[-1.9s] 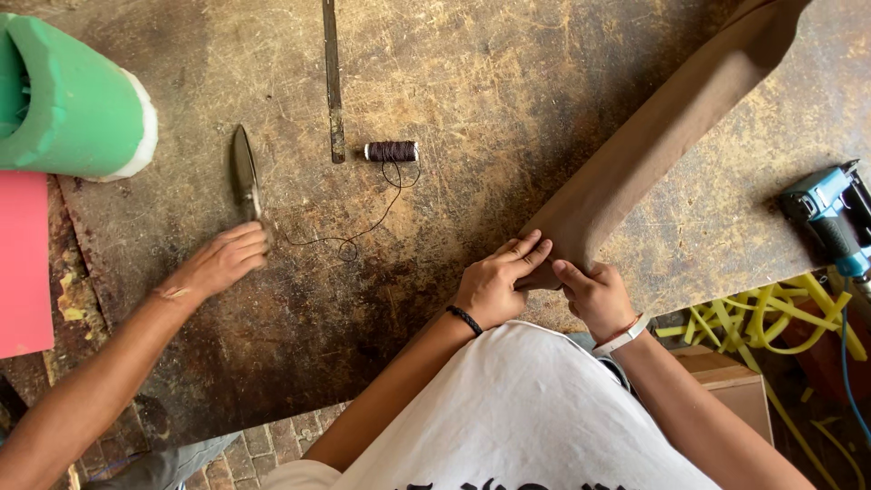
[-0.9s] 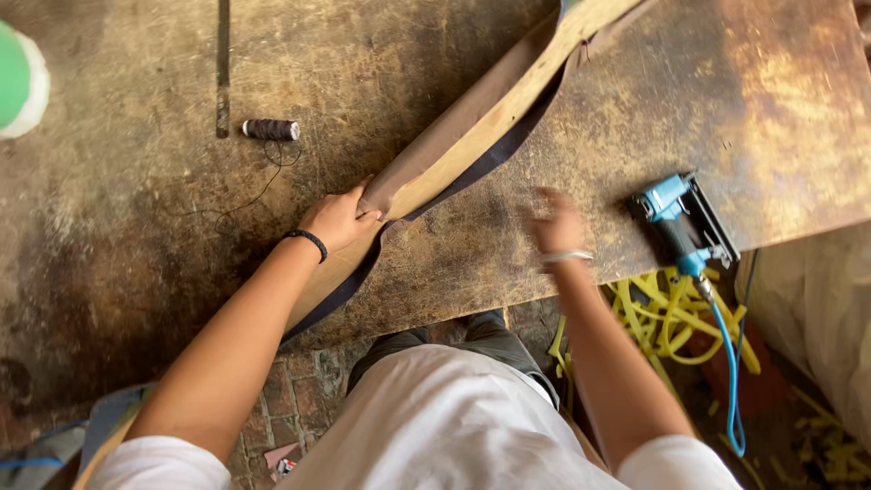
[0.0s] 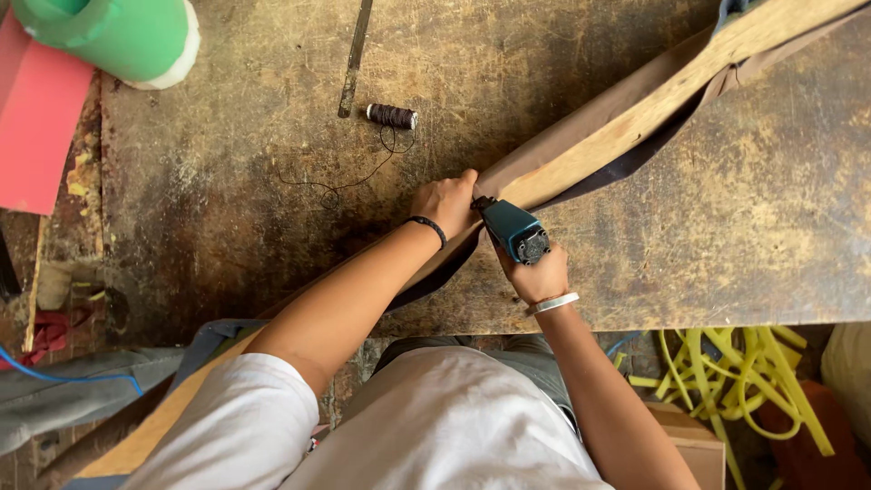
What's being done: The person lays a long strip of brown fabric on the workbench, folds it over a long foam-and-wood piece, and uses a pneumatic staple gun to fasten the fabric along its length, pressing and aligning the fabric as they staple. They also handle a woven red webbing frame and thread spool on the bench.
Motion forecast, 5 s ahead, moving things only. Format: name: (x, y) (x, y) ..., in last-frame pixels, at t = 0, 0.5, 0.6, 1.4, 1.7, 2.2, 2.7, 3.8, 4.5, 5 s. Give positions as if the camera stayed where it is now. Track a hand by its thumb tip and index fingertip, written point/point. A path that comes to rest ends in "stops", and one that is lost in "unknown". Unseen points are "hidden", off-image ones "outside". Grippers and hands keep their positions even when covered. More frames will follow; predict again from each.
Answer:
long wooden piece covered in brown fabric: (524, 177) (527, 179) (528, 177) (556, 201) (545, 240) (718, 166) (730, 180) (724, 187) (706, 172) (638, 152)
blue pneumatic staple gun: (514, 231) (517, 233) (516, 232) (690, 235) (726, 261) (726, 261) (726, 261) (726, 261) (726, 261) (700, 244)
left hand: (461, 194)/(467, 182) (467, 192)/(471, 187) (470, 194)/(473, 187) (456, 266)/(466, 227) (393, 324)/(413, 276) (573, 275)/(599, 204) (622, 265)/(661, 191) (610, 256)/(659, 191) (657, 219)/(644, 159) (614, 175)/(614, 132)
right hand: (499, 246)/(509, 241) (505, 250)/(525, 247) (506, 251)/(525, 249) (667, 220)/(696, 198) (661, 170)/(715, 133) (700, 214)/(696, 216) (685, 243)/(670, 255) (672, 241)/(665, 262) (619, 221)/(611, 225) (653, 250)/(673, 242)

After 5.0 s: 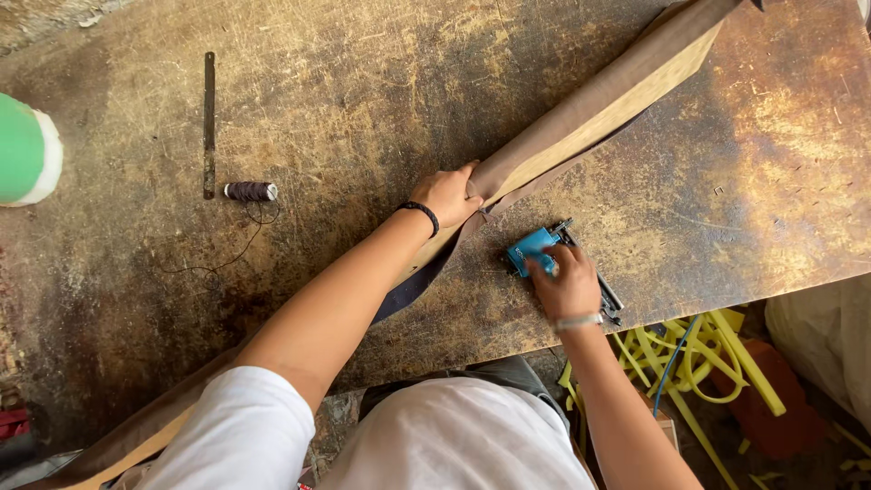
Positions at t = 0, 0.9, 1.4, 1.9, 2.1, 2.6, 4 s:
long wooden piece covered in brown fabric: (497, 174) (491, 163) (490, 162) (379, 260) (371, 265) (337, 300) (466, 200)
blue pneumatic staple gun: (551, 261) (503, 219) (498, 218) (575, 238) (544, 281) stops
left hand: (478, 201)/(473, 158) (451, 178)/(455, 168) (447, 184)/(455, 155) (463, 192)/(467, 153) (454, 216)/(443, 169) (277, 356)/(273, 339) (394, 290)/(388, 270)
right hand: (530, 265)/(548, 254) (499, 246)/(510, 250) (497, 246)/(509, 245) (561, 255)/(587, 218) (475, 222)/(458, 189) (406, 247)/(397, 240) (412, 279)/(397, 250)

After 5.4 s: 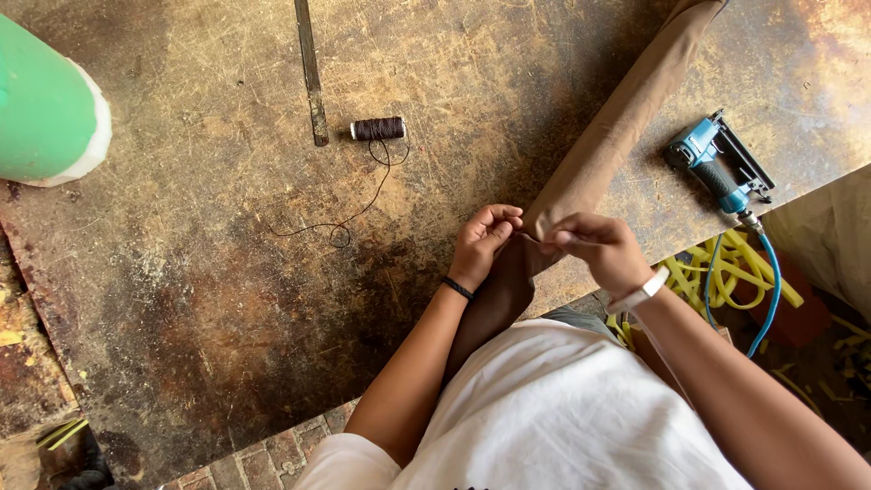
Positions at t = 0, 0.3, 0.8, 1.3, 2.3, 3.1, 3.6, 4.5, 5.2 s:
long wooden piece covered in brown fabric: (578, 184) (581, 187) (583, 170) (594, 174) (602, 171) (593, 167) (603, 175) (597, 189) (597, 176)
left hand: (508, 223)/(518, 216) (517, 232)/(527, 223) (527, 235)/(534, 221) (533, 230)/(540, 220) (541, 229)/(547, 219) (524, 245)/(541, 236) (550, 250)/(556, 231) (552, 258)/(550, 253) (550, 282)/(546, 263)
right hand: (560, 236)/(550, 238) (593, 239)/(592, 241) (555, 234)/(559, 231) (556, 251)/(559, 256) (569, 246)/(564, 241) (560, 229)/(556, 217) (586, 261)/(593, 256) (583, 275)/(576, 282) (551, 247)/(568, 278)

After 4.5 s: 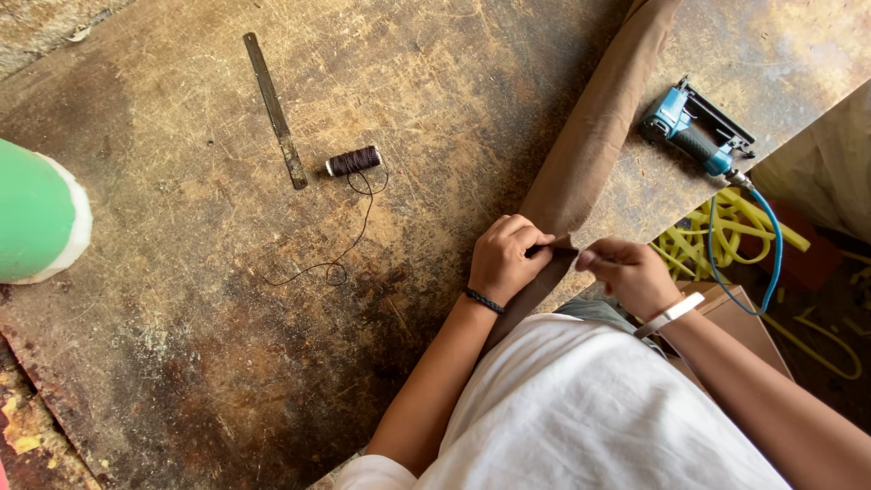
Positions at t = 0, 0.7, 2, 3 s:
long wooden piece covered in brown fabric: (578, 170) (575, 158) (528, 158) (512, 134)
blue pneumatic staple gun: (695, 131) (695, 131) (695, 131) (604, 182)
left hand: (548, 246)/(544, 242) (550, 270)/(542, 252) (498, 233)/(464, 201) (458, 231)/(425, 203)
right hand: (581, 257)/(577, 265) (545, 235)/(567, 263) (486, 245)/(482, 251) (572, 219)/(570, 211)

